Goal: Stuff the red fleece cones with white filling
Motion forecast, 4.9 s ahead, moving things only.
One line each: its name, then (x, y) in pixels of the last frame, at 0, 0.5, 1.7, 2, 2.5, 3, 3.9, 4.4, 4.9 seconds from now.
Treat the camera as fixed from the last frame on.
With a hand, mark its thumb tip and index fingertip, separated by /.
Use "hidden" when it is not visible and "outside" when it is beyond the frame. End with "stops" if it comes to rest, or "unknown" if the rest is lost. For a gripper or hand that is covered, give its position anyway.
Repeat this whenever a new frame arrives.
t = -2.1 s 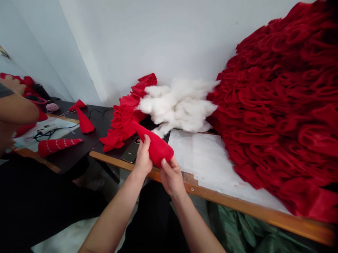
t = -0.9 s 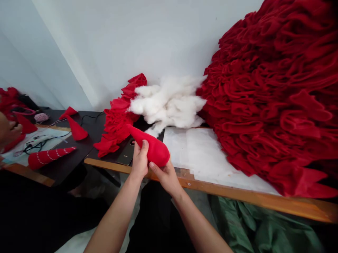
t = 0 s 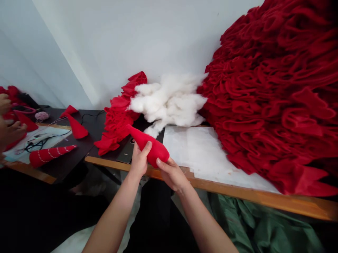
stuffed red fleece cone: (152, 148) (154, 145) (153, 144) (146, 142) (154, 145) (157, 142) (85, 121) (95, 119) (90, 119)
left hand: (152, 141)/(147, 135) (153, 142)/(151, 135) (160, 142)/(144, 133) (138, 127)/(145, 131) (149, 135)/(149, 134) (169, 153)/(152, 135) (99, 126)/(84, 123) (105, 126)/(90, 123) (101, 130)/(97, 129)

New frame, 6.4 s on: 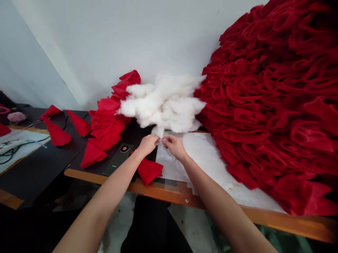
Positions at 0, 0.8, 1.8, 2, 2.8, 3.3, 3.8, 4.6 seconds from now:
red fleece cone: (148, 169) (148, 169) (147, 164) (147, 164) (156, 166) (169, 172) (161, 194) (162, 191)
small tuft of white filling: (161, 138) (155, 141) (187, 167) (184, 176) (166, 180) (154, 182) hidden hidden
left hand: (156, 141)/(160, 143) (151, 143)/(155, 139) (164, 172)/(163, 160) (152, 172)/(153, 169) (170, 188)/(175, 187) (146, 180)/(132, 173) (153, 175)/(150, 159) (152, 171)/(147, 162)
right hand: (163, 140)/(163, 141) (156, 145)/(156, 145) (182, 167)/(185, 165) (183, 177)/(186, 175) (157, 167)/(160, 174) (160, 175)/(165, 174) (149, 221)/(162, 220) (147, 208)/(156, 212)

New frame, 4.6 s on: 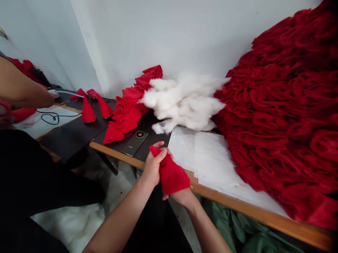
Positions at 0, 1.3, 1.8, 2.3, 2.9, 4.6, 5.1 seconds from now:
red fleece cone: (171, 173) (166, 161) (174, 166) (175, 168) (172, 166) (169, 148) (169, 148)
large wad of white filling: hidden hidden hidden hidden hidden (200, 122) (204, 131)
left hand: (168, 150)/(163, 145) (149, 140)/(147, 141) (163, 147)/(159, 143) (170, 150)/(165, 146) (166, 144)/(167, 145) (198, 112)/(200, 122) unknown
right hand: (157, 181)/(165, 186) (172, 172)/(174, 170) (165, 170)/(167, 160) unknown

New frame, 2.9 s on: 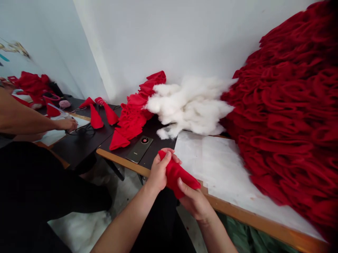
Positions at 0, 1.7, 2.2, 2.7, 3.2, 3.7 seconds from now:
red fleece cone: (177, 175) (174, 156) (174, 156) (174, 156) (174, 156) (170, 158)
large wad of white filling: hidden (206, 127) (212, 137) (226, 144) (208, 148) (215, 176)
left hand: (170, 151)/(172, 153) (204, 116)/(207, 126) unknown
right hand: (179, 177)/(173, 164) (201, 129)/(202, 131) (206, 142)/(206, 141) (223, 138)/(222, 140) (210, 151)/(209, 143) (213, 169)/(212, 168)

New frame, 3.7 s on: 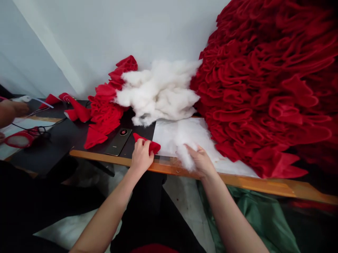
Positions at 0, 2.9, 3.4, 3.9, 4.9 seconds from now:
red fleece cone: (147, 144) hidden (159, 118) (159, 116) (154, 122)

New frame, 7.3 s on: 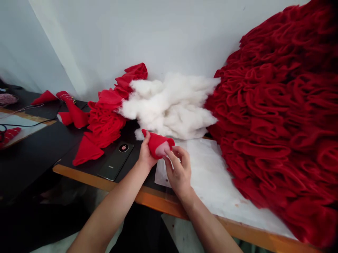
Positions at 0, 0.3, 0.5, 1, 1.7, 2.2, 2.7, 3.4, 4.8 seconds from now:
red fleece cone: (157, 143) (167, 147) (163, 145) (164, 146) (165, 146) (164, 148) (163, 149) (167, 154) (162, 150)
left hand: (148, 131)/(156, 135) (159, 135)/(164, 135) (159, 135)/(162, 133) (152, 131)/(162, 133) (148, 128)/(155, 131) (151, 131)/(160, 136) (150, 132)/(164, 135) (170, 144)/(168, 136) (157, 132)/(161, 136)
right hand: (167, 156)/(163, 148) (169, 155)/(161, 150) (169, 156)/(161, 152) (165, 159)/(160, 148) (176, 148)/(170, 145) (176, 148)/(168, 145) (162, 160)/(157, 152) (156, 167)/(157, 150) (159, 163)/(157, 159)

